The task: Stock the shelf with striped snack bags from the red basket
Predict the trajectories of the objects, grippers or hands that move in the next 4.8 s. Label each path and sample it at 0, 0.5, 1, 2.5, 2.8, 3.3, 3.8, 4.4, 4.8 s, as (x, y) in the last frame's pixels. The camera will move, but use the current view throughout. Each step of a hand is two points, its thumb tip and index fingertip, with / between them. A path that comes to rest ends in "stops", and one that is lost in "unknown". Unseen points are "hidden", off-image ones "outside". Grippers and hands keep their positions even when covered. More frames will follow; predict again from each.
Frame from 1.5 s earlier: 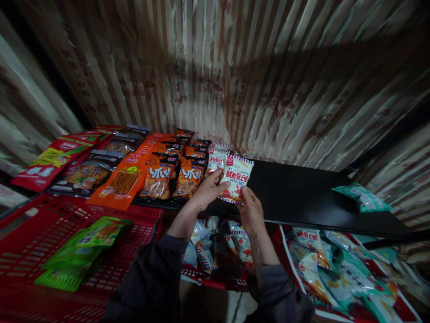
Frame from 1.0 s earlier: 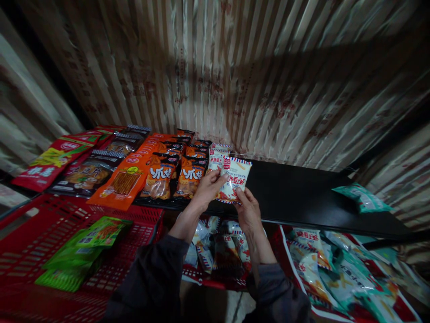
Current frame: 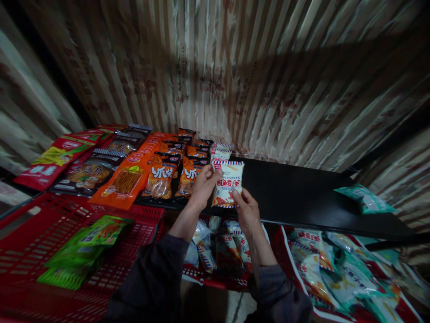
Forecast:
white striped-edge snack bag: (227, 184) (221, 186) (215, 178) (224, 179) (221, 179) (221, 188) (229, 203) (235, 201) (233, 204)
left hand: (225, 170)/(221, 169) (219, 169)/(212, 169) (206, 162)/(200, 165) (209, 158)/(213, 166) (214, 163)/(213, 167) (219, 168)/(217, 171) (236, 183)/(233, 186) (240, 194)/(239, 193) (235, 197)/(234, 196)
right hand: (233, 191)/(232, 186) (229, 195)/(229, 187) (229, 195)/(233, 195) (235, 200)/(226, 198) (226, 204)/(218, 201) (242, 197)/(239, 192) (249, 187)/(246, 190) (255, 185)/(254, 191) (253, 185)/(251, 192)

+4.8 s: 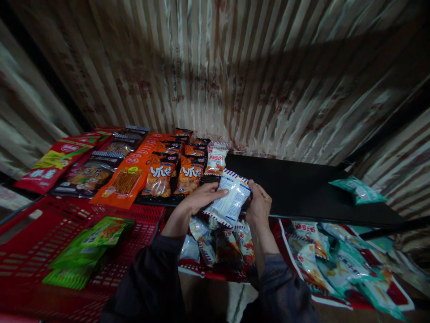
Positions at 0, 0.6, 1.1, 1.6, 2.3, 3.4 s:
white striped-edge snack bag: (230, 198) (230, 199) (221, 180) (217, 174) stops
left hand: (231, 191)/(231, 190) (232, 192)/(231, 191) (221, 172)/(220, 176) (216, 166)/(215, 169) (215, 168)/(214, 172) (219, 168)/(214, 172)
right hand: (249, 180)/(248, 186) (250, 179)/(248, 187) (237, 185)/(239, 180) (227, 191)/(229, 189) (227, 192)/(229, 190) (226, 197)/(223, 182)

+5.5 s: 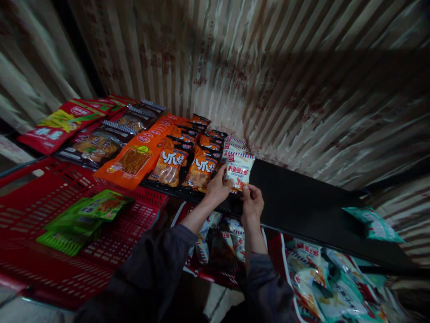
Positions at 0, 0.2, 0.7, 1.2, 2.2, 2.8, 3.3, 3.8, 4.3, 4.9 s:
white striped-edge snack bag: hidden hidden hidden hidden hidden hidden (237, 238) (237, 238) (240, 241) (258, 205)
left hand: (230, 182)/(226, 166) (229, 181)/(226, 164) (228, 183)/(226, 166) (229, 185)/(226, 169) (228, 188)/(228, 171) (229, 190)/(237, 177) (226, 231)/(231, 237) (222, 238)/(228, 222) (227, 238)/(228, 234) (243, 192)/(242, 192)
right hand: (245, 187)/(247, 188) (243, 185)/(243, 186) (238, 185)/(239, 185) (236, 186)/(237, 186) (235, 189)/(237, 183) (246, 197)/(247, 190) (242, 227)/(237, 233) (236, 238)/(230, 218) (240, 244)/(233, 239) (276, 200)/(261, 200)

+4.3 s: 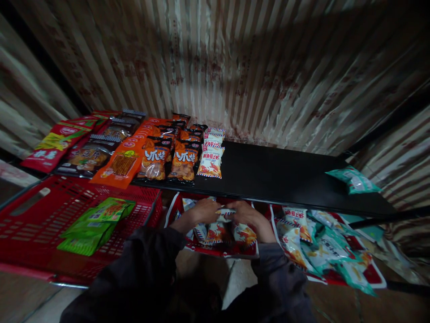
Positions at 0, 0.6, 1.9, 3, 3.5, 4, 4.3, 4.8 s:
white striped-edge snack bag: (225, 214) (227, 177) (201, 162) (201, 167) (203, 171) (208, 174) (210, 171) (210, 171)
left hand: (216, 215)/(218, 212) (216, 170)/(219, 172) (193, 149)/(195, 156) (192, 150)/(193, 155) (194, 151)/(194, 155) (197, 156)/(198, 160) stops
right hand: (228, 218)/(223, 216) (244, 171)/(237, 175) (208, 184)/(215, 185) (229, 178)/(232, 182) (225, 182)/(230, 183) stops

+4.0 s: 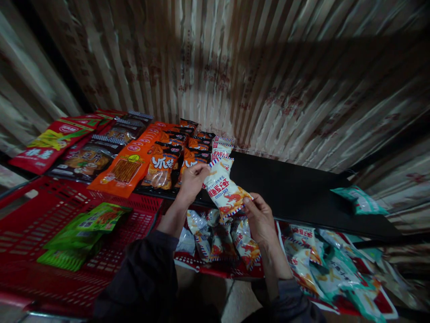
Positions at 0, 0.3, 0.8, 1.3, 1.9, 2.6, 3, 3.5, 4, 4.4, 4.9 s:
white striped-edge snack bag: (224, 189) (227, 186) (228, 186) (232, 183) (219, 186) (223, 182) (222, 181) (224, 191) (226, 194) (229, 195) (222, 197)
left hand: (212, 168)/(211, 171) (210, 167)/(209, 169) (211, 167)/(209, 169) (213, 170)/(210, 168) (203, 161)/(204, 165) (207, 164)/(203, 168) (205, 163)/(201, 166) (213, 169)/(212, 169) (216, 175)/(213, 173) (215, 173)/(211, 174) (213, 176)/(210, 176)
right hand: (245, 198)/(246, 198) (245, 199)/(247, 199) (244, 198)/(247, 198) (253, 203)/(255, 202) (227, 215)/(216, 215) (234, 208)/(225, 205) (241, 196)/(243, 195) (244, 198)/(243, 201) (254, 198)/(250, 197) (256, 198)/(252, 199) (245, 206)/(237, 194)

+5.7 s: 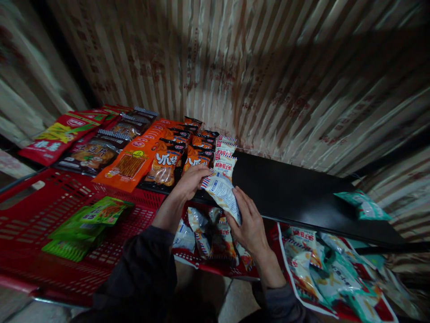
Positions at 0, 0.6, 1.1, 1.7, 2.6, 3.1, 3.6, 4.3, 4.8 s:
white striped-edge snack bag: (222, 194) (238, 185) (235, 188) (238, 188) (229, 171) (225, 172) stops
left hand: (214, 174)/(211, 174) (227, 178)/(225, 174) (227, 173)/(221, 174) (237, 185)/(233, 184) (219, 179)/(220, 170) (214, 184)/(215, 172) (217, 184)/(214, 172) (217, 183)/(216, 165) (216, 183)/(214, 167)
right hand: (230, 212)/(234, 189) (245, 198)/(240, 192) (241, 198)/(240, 190) (245, 196)/(241, 191) (232, 178)/(232, 175) (226, 182)/(227, 181) (225, 180)/(231, 175) (224, 180)/(239, 172) (224, 180)/(237, 173)

